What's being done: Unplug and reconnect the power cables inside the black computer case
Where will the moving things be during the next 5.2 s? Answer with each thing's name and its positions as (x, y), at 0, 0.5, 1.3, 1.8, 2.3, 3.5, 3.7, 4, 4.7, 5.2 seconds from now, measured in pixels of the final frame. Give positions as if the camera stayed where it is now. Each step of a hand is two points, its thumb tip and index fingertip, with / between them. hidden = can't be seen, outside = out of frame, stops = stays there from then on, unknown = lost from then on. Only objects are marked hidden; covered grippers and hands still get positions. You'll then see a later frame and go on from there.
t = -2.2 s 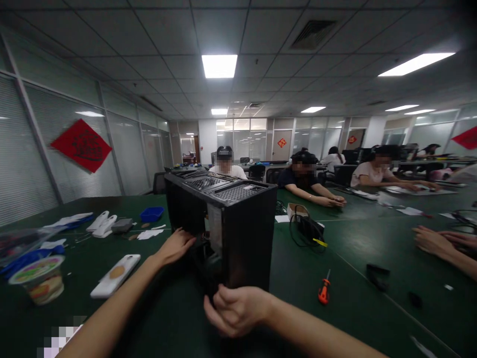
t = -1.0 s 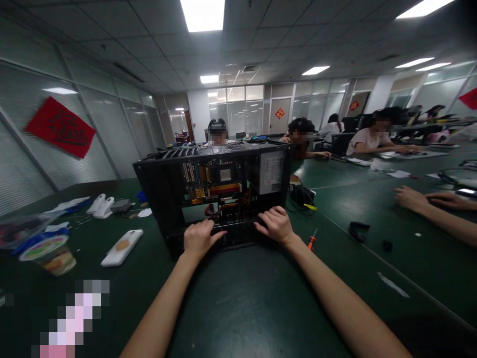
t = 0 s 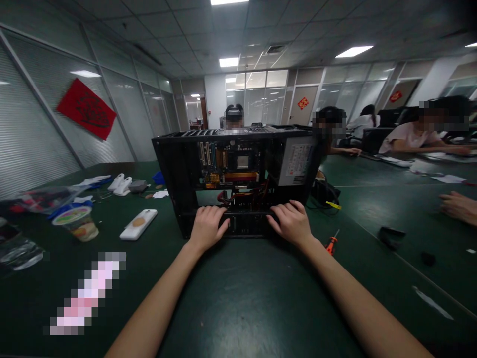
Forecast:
multicolored power cable bundle with black connector: (231, 198) (231, 198) (231, 198) (223, 198) (225, 189) (238, 195) (235, 199) (233, 197) (237, 187) (239, 189)
left hand: (227, 219)/(225, 211) (220, 215)/(218, 214) (217, 217)/(218, 216) (215, 215)/(218, 216) (220, 204)/(209, 183) (234, 193)/(240, 171) (227, 194)/(236, 174) (221, 194)/(230, 183) (230, 194)/(236, 172) (229, 182)/(231, 178)
right hand: (268, 216)/(271, 211) (264, 215)/(267, 212) (265, 218)/(268, 215) (221, 206)/(220, 196) (227, 192)/(227, 194) (236, 183)/(238, 190) (231, 188)/(238, 193) (226, 189)/(229, 191) (233, 187)/(235, 159) (230, 175)/(232, 166)

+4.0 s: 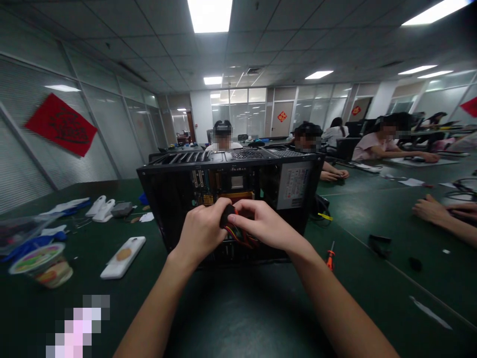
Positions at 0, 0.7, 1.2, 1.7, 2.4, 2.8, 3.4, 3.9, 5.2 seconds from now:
multicolored power cable bundle with black connector: (233, 224) (237, 213) (240, 216) (233, 218) (236, 223) (235, 222) (236, 221) (236, 222) (235, 218)
left hand: (220, 221)/(229, 208) (230, 221)/(235, 198) (229, 211)/(231, 207) (222, 207)/(226, 203) (229, 217)/(233, 214) (231, 214)/(234, 210) (231, 213)/(232, 211) stops
right hand: (227, 219)/(230, 219) (234, 215)/(233, 184) (230, 204)/(231, 191) (235, 208)/(222, 196) (247, 215)/(242, 211) (247, 216)/(244, 214) (246, 218)/(244, 216) (246, 217)/(243, 215) (244, 213)/(242, 213)

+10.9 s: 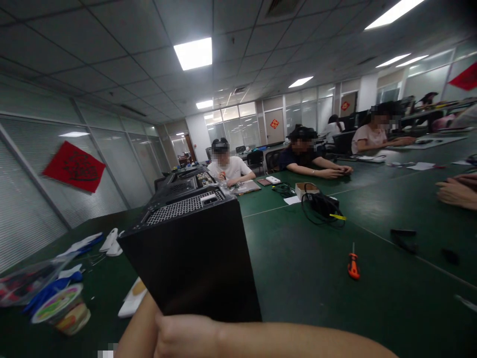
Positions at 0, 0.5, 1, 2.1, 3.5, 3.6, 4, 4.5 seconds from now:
black computer case: (192, 249) (233, 229) (241, 218) (233, 221) stops
multicolored power cable bundle with black connector: hidden hidden (237, 229) (225, 235) (249, 231) (248, 230) (249, 215) (250, 213)
right hand: (157, 355)/(174, 347) (243, 315)/(234, 297) (294, 243)/(290, 234) (225, 244)/(224, 239) (246, 244)/(258, 248) (244, 243)/(256, 247) (245, 229)/(247, 232) (239, 217)/(242, 223)

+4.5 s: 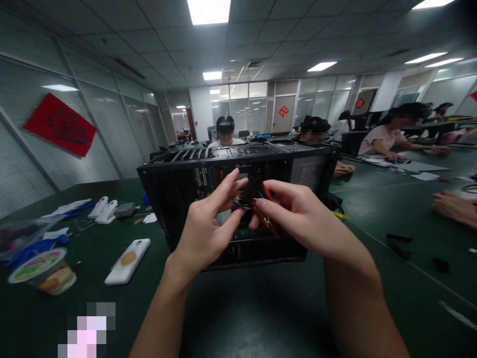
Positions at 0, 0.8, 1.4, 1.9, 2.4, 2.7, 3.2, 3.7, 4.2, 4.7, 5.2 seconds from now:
multicolored power cable bundle with black connector: (258, 199) (261, 198) (260, 196) (261, 193) (246, 198) (256, 203) (258, 201) (243, 216) (244, 219) (239, 219) (239, 220)
left hand: (242, 212)/(240, 170) (245, 209)/(253, 185) (241, 211)/(251, 183) (251, 201)/(247, 186) unknown
right hand: (252, 203)/(252, 209) (258, 199)/(252, 204) (248, 208)/(251, 209) (252, 204)/(250, 206) (255, 192)/(249, 183) (261, 188)/(259, 185) (263, 183)/(256, 167) (254, 207)/(238, 192) (259, 208)/(255, 204) (255, 212)/(253, 208) (253, 212)/(252, 208)

